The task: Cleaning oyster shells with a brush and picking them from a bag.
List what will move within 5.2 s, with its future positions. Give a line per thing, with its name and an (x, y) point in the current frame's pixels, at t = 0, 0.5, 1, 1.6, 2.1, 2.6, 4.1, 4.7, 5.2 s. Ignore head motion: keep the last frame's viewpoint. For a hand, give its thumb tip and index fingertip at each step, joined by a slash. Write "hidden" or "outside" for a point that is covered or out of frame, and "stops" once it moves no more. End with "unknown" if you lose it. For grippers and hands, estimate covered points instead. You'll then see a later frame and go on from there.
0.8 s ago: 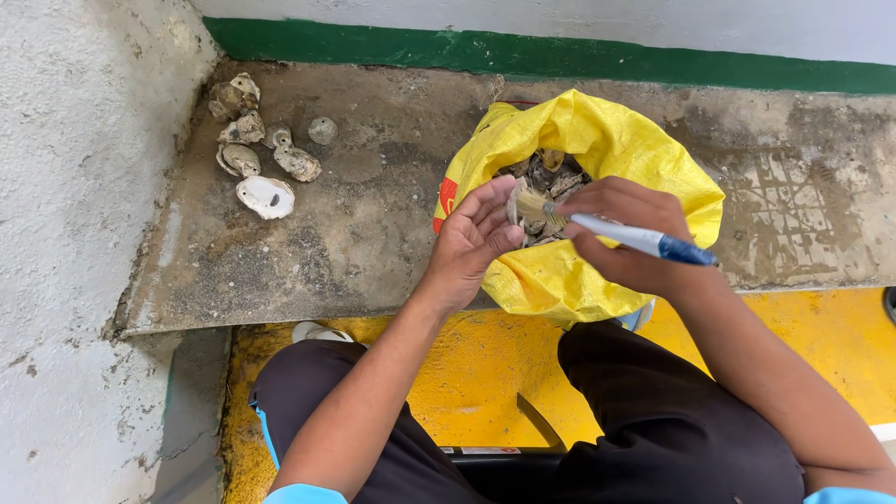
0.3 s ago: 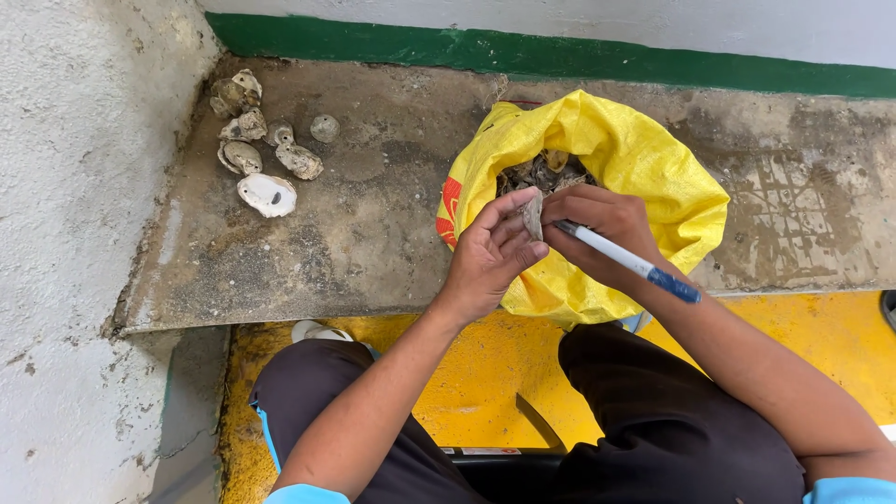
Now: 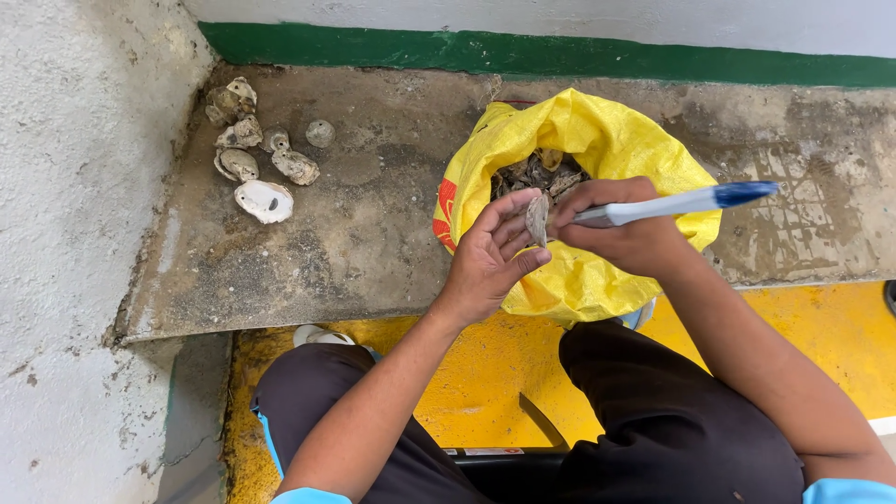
paintbrush with white and blue handle: (647, 209) (621, 218) (669, 213) (615, 220) (625, 220) (666, 203) (628, 229) (627, 214) (638, 228)
small oyster shell: (538, 220) (529, 220) (525, 215) (533, 223) (531, 227) (531, 224) (530, 222) (519, 223) (502, 220)
left hand: (546, 255)/(532, 196) (540, 253)/(522, 195) (526, 244)/(515, 191) (544, 253)/(528, 199) (543, 259)/(529, 201) (536, 256)/(523, 200) (537, 262)/(527, 201) (522, 261)/(515, 201) (512, 253)/(498, 200)
right hand: (562, 229)/(566, 220) (544, 231)/(547, 222) (575, 223)/(584, 195) (545, 231)/(551, 217) (554, 232)/(559, 218) (569, 231)/(574, 215) (550, 235)/(558, 224) (554, 232)/(561, 222) (572, 221)/(575, 207)

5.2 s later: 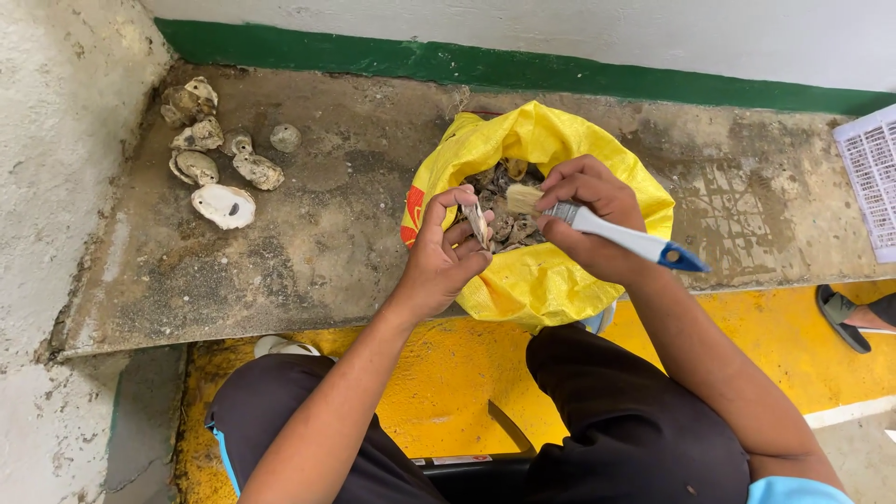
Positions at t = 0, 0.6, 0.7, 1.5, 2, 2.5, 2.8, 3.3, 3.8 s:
paintbrush with white and blue handle: (605, 230) (662, 227) (610, 213) (566, 210) (586, 212) (575, 212) (580, 207) (563, 222) (583, 213)
small oyster shell: (476, 221) (479, 213) (475, 216) (481, 214) (483, 207) (467, 216) (471, 210) (468, 208) (464, 206)
left hand: (485, 254)/(472, 202) (488, 249)/(471, 188) (487, 248)/(473, 184) (491, 248)/(475, 186) (493, 242)/(474, 176) (463, 214)/(474, 190) (442, 203)/(462, 173) (445, 204)/(461, 177) (444, 208)/(464, 188)
right hand: (543, 223)/(546, 209) (589, 212)/(577, 208) (558, 222)/(554, 213) (560, 210)/(540, 198) (537, 220)/(529, 202) (544, 217)/(530, 210) (544, 207)/(535, 198) (537, 218)/(524, 208) (540, 217)/(531, 207)

